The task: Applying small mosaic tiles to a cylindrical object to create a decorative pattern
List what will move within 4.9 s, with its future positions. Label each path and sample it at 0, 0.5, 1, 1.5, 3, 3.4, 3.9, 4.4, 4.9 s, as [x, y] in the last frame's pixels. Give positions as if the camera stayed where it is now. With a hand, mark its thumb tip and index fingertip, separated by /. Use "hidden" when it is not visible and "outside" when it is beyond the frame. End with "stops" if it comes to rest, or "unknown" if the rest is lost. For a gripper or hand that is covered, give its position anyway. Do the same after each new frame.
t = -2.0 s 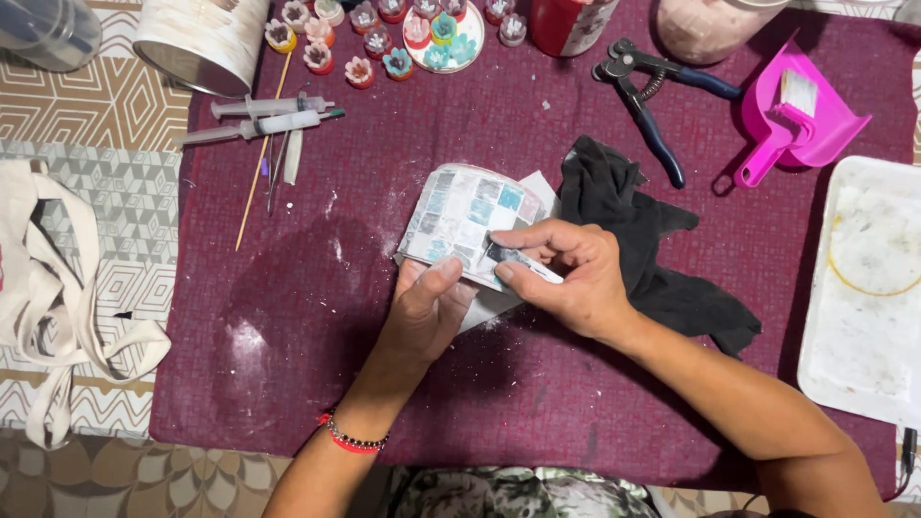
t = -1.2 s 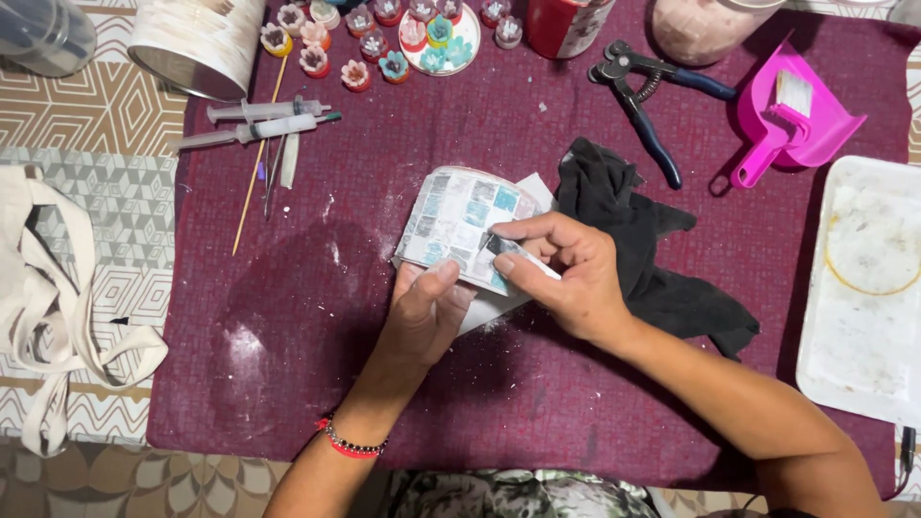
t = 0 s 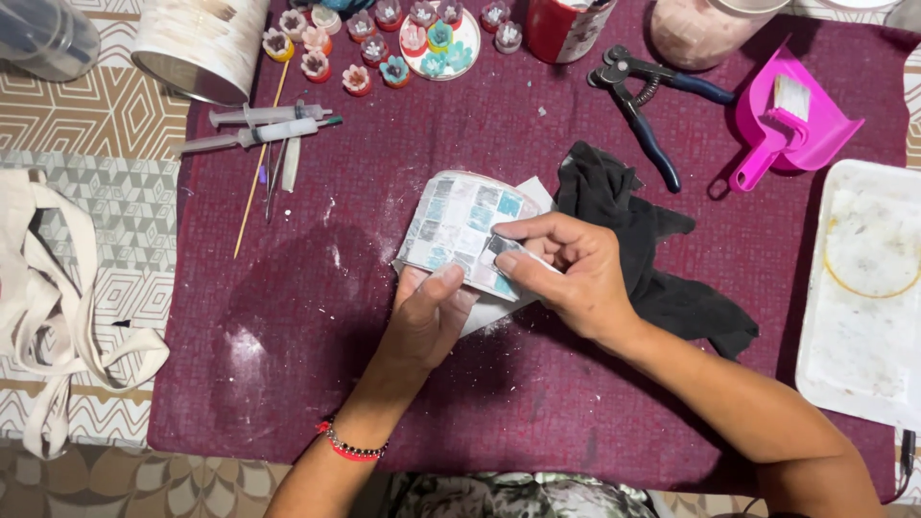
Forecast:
small white-handled blade scraper: [521, 255] [522, 251] [516, 267] [520, 261] [523, 234] [525, 249] [527, 248] [527, 246] [526, 263]
left hand: [462, 269]/[463, 201] [457, 272]/[462, 205] [451, 264]/[454, 200] [445, 255]/[453, 194] [475, 292]/[470, 231] [481, 278]/[489, 238] [487, 281]/[491, 240] [487, 277]/[489, 233] [478, 273]/[483, 225]
right hand: [502, 259]/[499, 229] [506, 257]/[505, 226] [496, 278]/[494, 250] [501, 268]/[500, 239] [520, 246]/[531, 199] [504, 257]/[508, 228] [502, 256]/[505, 228] [504, 255]/[503, 225] [498, 272]/[502, 242]

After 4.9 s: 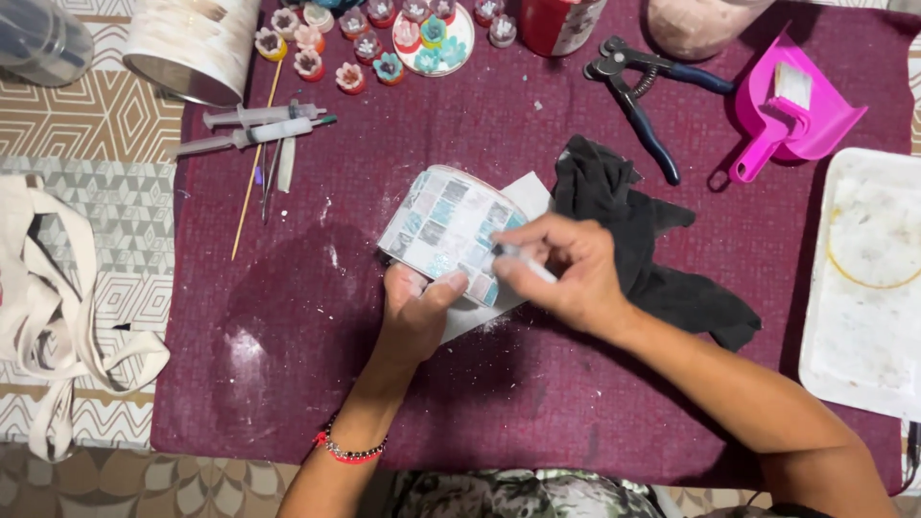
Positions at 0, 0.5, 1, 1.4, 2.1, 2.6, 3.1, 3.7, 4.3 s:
small white-handled blade scraper: [522, 260] [523, 258] [522, 241] [528, 237] [521, 251] [544, 214] [544, 234] [535, 251] [543, 236]
left hand: [473, 272]/[478, 223] [476, 274]/[480, 227] [488, 280]/[489, 239] [488, 281]/[490, 239] [484, 277]/[493, 245] [487, 281]/[484, 231] stops
right hand: [495, 270]/[498, 240] [501, 262]/[501, 233] [500, 248]/[503, 219] [503, 243]/[507, 212] [500, 259]/[505, 225] [521, 220]/[528, 186] [524, 239]/[530, 206] [516, 255]/[518, 228] [522, 238]/[525, 207]

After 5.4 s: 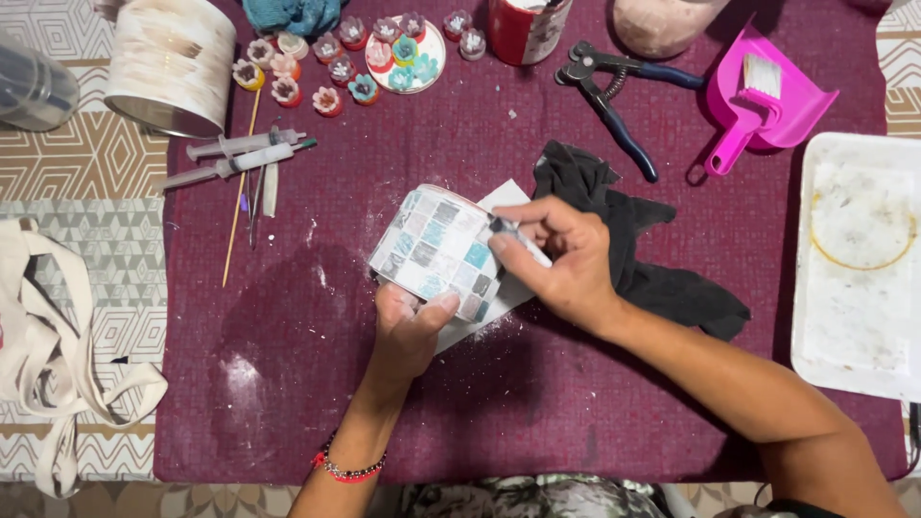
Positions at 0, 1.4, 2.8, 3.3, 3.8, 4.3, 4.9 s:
left hand: [466, 300]/[466, 253] [460, 297]/[464, 244] [456, 293]/[453, 230] [459, 294]/[466, 239] [471, 300]/[473, 261] [463, 294]/[473, 243] [455, 291]/[460, 235]
right hand: [495, 244]/[498, 215] [501, 237]/[503, 206] [506, 231]/[508, 206] [504, 229]/[500, 211] [509, 225]/[512, 197] [506, 237]/[508, 209] [498, 238]/[501, 200]

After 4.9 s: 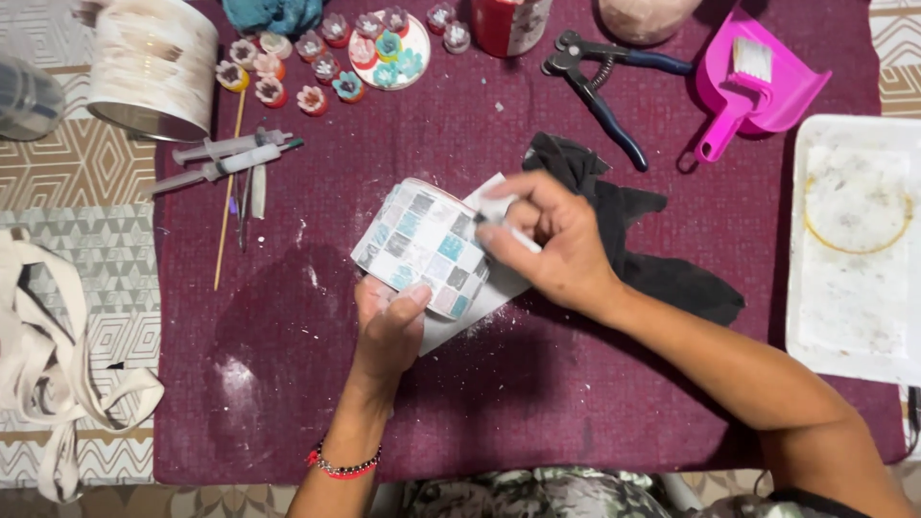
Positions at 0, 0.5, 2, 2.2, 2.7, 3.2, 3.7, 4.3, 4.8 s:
small white-handled blade scraper: [505, 230] [482, 282] [488, 279] [483, 290] [489, 280] [500, 267] [492, 282] [492, 284] [487, 295]
left hand: [439, 289]/[444, 232] [417, 270]/[431, 255] [420, 272]/[441, 267] [420, 269]/[449, 262] [404, 271]/[427, 238] [405, 270]/[426, 236] [405, 269]/[421, 233] [406, 272]/[418, 255] [405, 270]/[420, 234]
right hand: [484, 233]/[486, 195] [457, 287]/[457, 264] [466, 275]/[465, 251] [461, 289]/[458, 266] [468, 279]/[467, 257] [478, 267]/[477, 243] [470, 282]/[469, 259] [471, 285]/[468, 265] [464, 295]/[461, 273]

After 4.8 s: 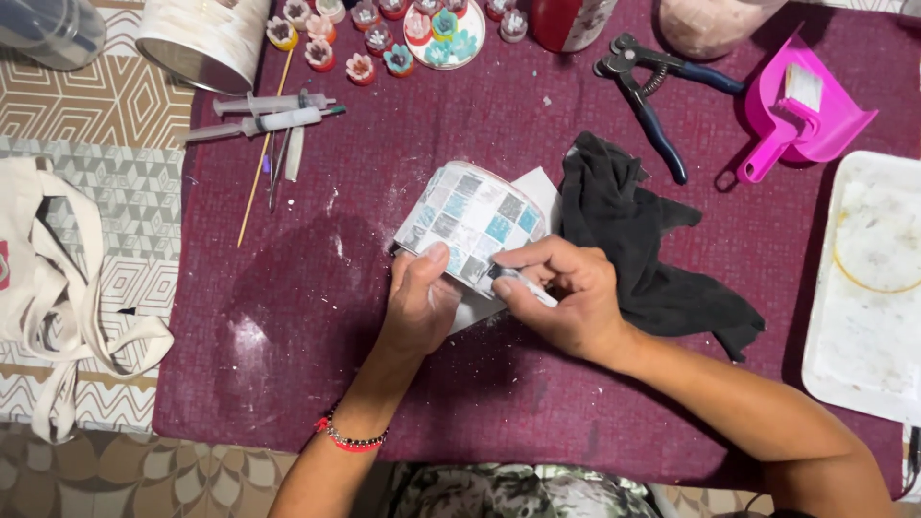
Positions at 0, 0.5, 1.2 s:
left hand: [447, 249]/[465, 215] [436, 263]/[451, 239] [443, 259]/[461, 230]

